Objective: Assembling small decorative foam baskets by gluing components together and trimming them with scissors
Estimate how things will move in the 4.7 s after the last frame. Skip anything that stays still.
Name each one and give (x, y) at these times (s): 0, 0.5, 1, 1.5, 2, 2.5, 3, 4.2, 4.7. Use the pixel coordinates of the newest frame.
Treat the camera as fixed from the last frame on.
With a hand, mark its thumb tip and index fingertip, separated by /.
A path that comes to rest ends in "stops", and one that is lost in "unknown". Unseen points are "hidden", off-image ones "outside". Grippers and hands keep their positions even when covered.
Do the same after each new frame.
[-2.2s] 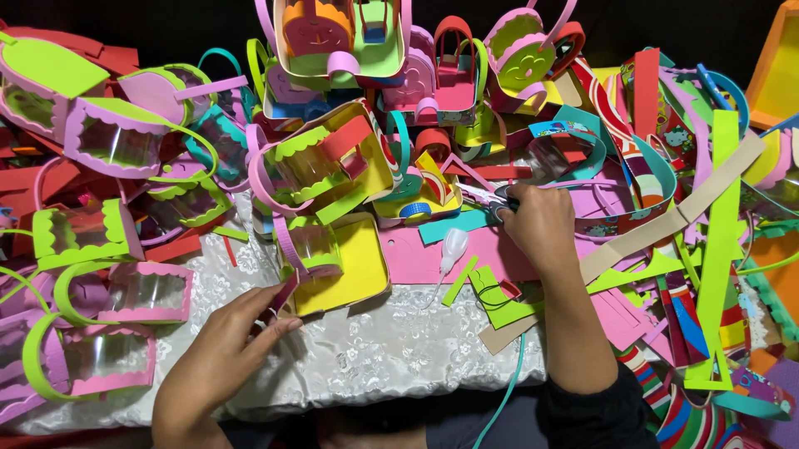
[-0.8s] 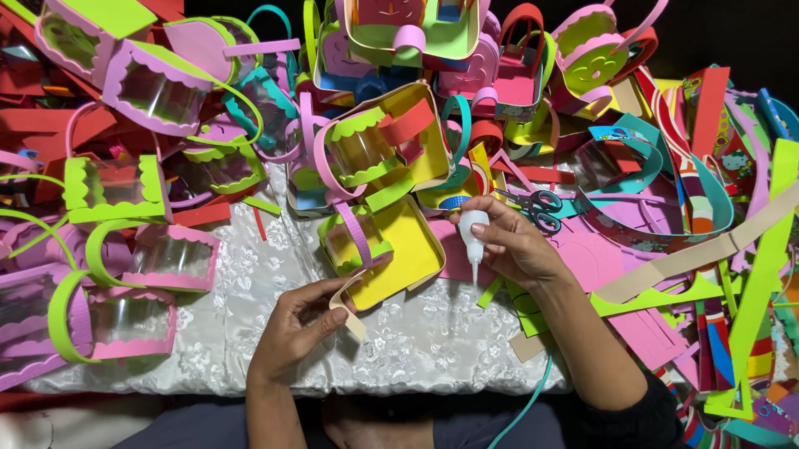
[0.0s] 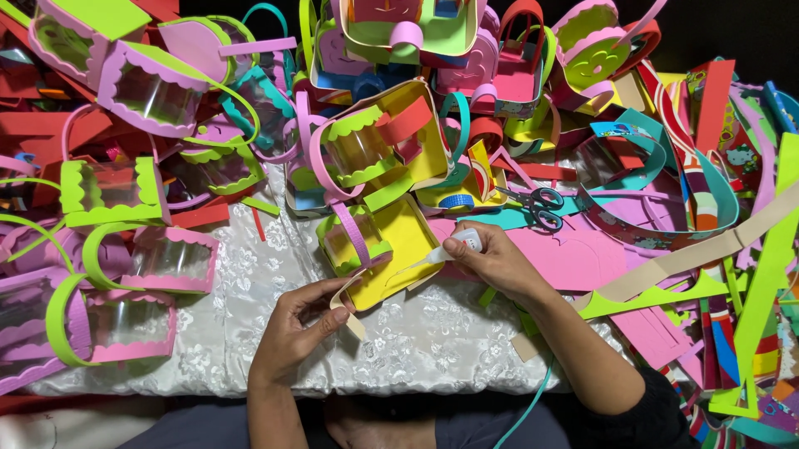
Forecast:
small white glue bottle: (457, 246) (452, 252) (449, 254) (448, 257) (448, 256) (467, 245) (470, 244) (521, 228) (519, 230)
left hand: (349, 313)/(355, 279) (347, 314)/(350, 279) (349, 315)/(352, 277) (351, 315)/(353, 279) (364, 327)/(369, 298) (360, 333)/(366, 304) (361, 331)/(367, 301) (352, 316)/(326, 289) (400, 298)/(400, 271)
right hand: (445, 242)/(450, 255) (432, 251)/(442, 259) (430, 255)/(436, 261) (427, 259)/(436, 267) (429, 258)/(434, 261) (448, 243)/(462, 256) (450, 242)/(462, 254) (498, 228)/(507, 240) (430, 292)/(423, 262)

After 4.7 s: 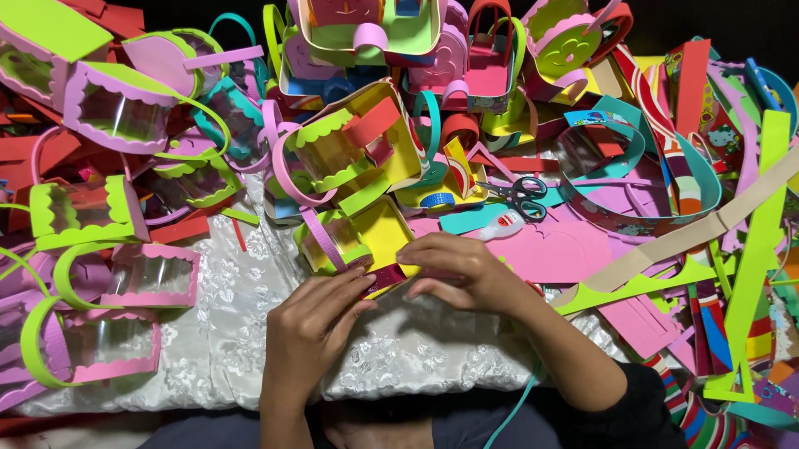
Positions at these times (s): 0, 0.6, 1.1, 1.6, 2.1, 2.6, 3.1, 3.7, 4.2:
left hand: (376, 304)/(374, 277) (358, 299)/(355, 266) (353, 304)/(356, 272) (356, 309)/(356, 276) (358, 308)/(357, 276) (359, 306)/(361, 275) (363, 302)/(358, 279) stops
right hand: (409, 296)/(400, 265) (383, 285)/(376, 269) (383, 289)/(374, 273) (383, 289)/(377, 272) (383, 290)/(377, 273) (394, 288)/(380, 276) (393, 283)/(370, 270) (384, 287)/(368, 274) (387, 288)/(375, 274)

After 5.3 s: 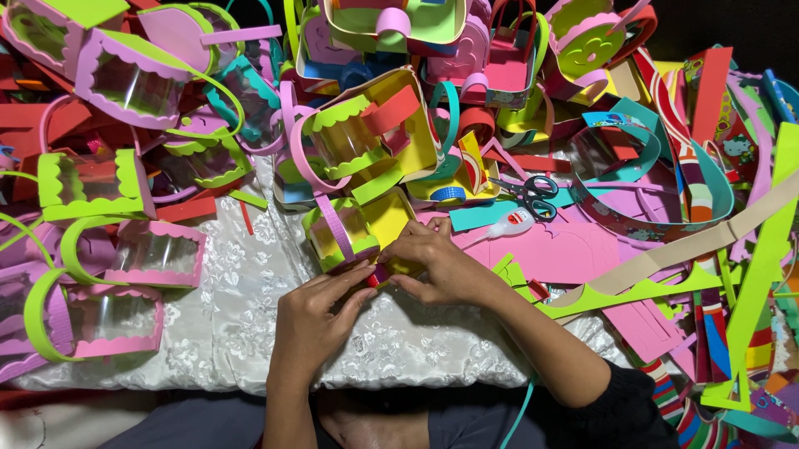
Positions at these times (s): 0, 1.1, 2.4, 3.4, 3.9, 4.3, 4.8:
left hand: (374, 292)/(374, 267) (376, 290)/(374, 265) (374, 292)/(374, 268) (364, 308)/(349, 290) (356, 308)/(339, 291) (350, 298)/(333, 287) (372, 295)/(356, 292)
right hand: (394, 281)/(385, 266) (395, 275)/(381, 263) (389, 283)/(384, 265) (408, 288)/(405, 274) (396, 282)/(399, 272) (405, 275)/(401, 266) (420, 278)/(419, 263)

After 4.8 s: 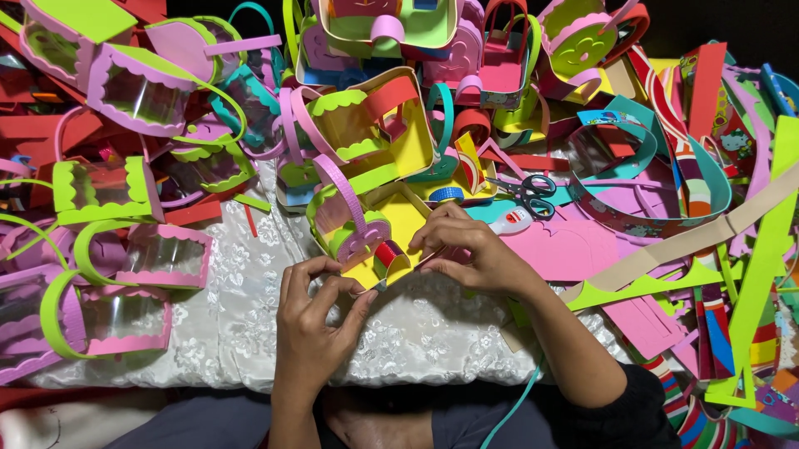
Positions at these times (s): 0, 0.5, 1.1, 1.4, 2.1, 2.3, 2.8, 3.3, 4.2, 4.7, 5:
yellow foam basket with striped rim and pink-green canopy: (371, 232) (367, 234) (364, 238) (363, 237) (364, 237) (365, 238) (364, 237) (365, 240) (360, 244) (359, 249) (347, 245)
left hand: (371, 292)/(355, 288) (363, 295)/(350, 286) (373, 306)/(354, 267) (369, 296)/(356, 270) (371, 299)/(356, 267) (369, 299)/(359, 267) (368, 299)/(361, 265) (372, 318)/(367, 278) (348, 299)/(341, 292) (350, 305)/(344, 294) (326, 300)/(325, 285)
right hand: (418, 274)/(417, 260) (408, 271)/(397, 253) (397, 281)/(392, 267) (393, 280)/(389, 265) (382, 285)/(377, 258) (382, 285)/(378, 259) (390, 301)/(372, 251) (386, 288)/(375, 254) (417, 269)/(411, 227) (407, 265)/(408, 235) (392, 295)/(394, 278)

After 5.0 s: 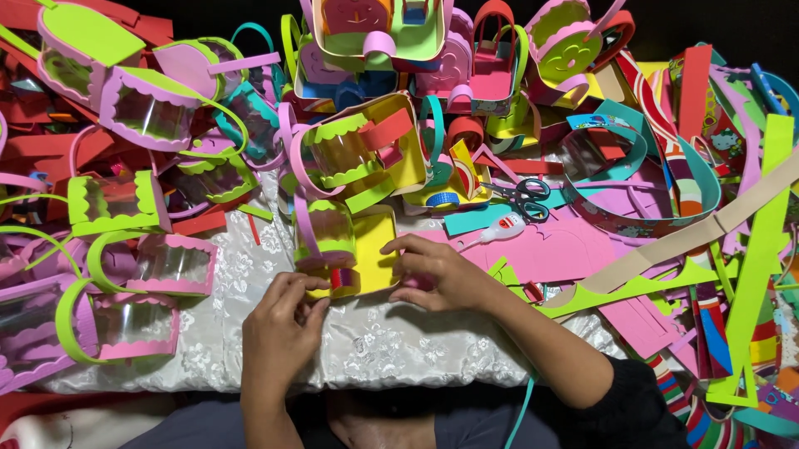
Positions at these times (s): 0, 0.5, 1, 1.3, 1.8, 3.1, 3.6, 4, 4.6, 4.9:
yellow foam basket with striped rim and pink-green canopy: (346, 249) (349, 250) (348, 280) (355, 273) (345, 253) (355, 261) stops
small white glue bottle: (503, 228) (503, 228) (503, 228) (505, 228) (507, 228) (473, 220) (469, 223) stops
left hand: (326, 303)/(325, 289) (348, 324)/(295, 266) (317, 344)/(286, 278) (292, 292)/(279, 255) (310, 310)/(298, 242) (335, 285)/(325, 276) stops
right hand: (390, 297)/(392, 281) (396, 256)/(394, 231) (397, 277)/(396, 263) (462, 220)/(460, 216) (505, 247)/(502, 220) (478, 221)/(472, 207) (471, 227)/(465, 212) stops

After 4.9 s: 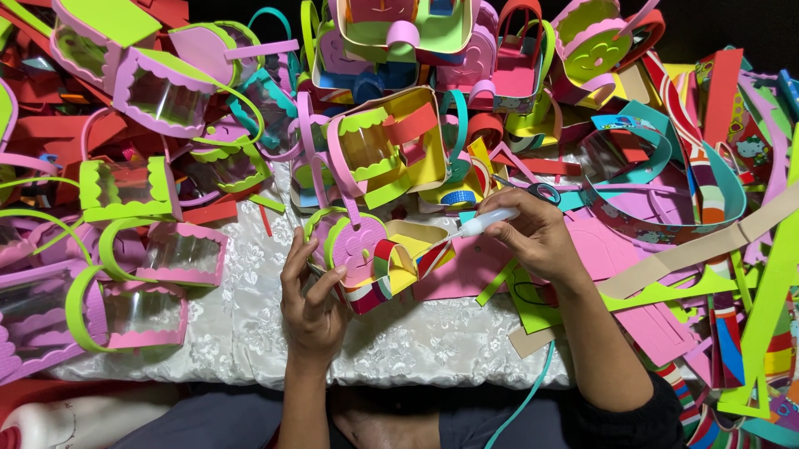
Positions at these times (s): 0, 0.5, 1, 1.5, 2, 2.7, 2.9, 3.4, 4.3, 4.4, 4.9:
yellow foam basket with striped rim and pink-green canopy: (377, 256) (377, 256) (377, 255) (377, 256) (377, 256) (393, 260) (397, 262) (398, 261) (407, 263) stops
small white glue bottle: (488, 221) (489, 221) (489, 221) (489, 221) (508, 213) hidden hidden hidden hidden hidden hidden
left hand: (354, 280)/(342, 268) (353, 279)/(341, 267) (352, 279)/(342, 269) (352, 279)/(342, 267) (351, 279)/(341, 268) (357, 282)/(360, 274) (359, 281)/(367, 276) (346, 292)/(363, 279) (360, 300)/(380, 285) stops
right hand: (489, 225)/(484, 211) (490, 224)/(485, 210) (490, 226)/(487, 213) (491, 225)/(487, 210) (505, 211)/(500, 205) (450, 268)/(446, 248) (445, 266)/(446, 252) (442, 268)/(448, 251) (447, 272)/(431, 240) stops

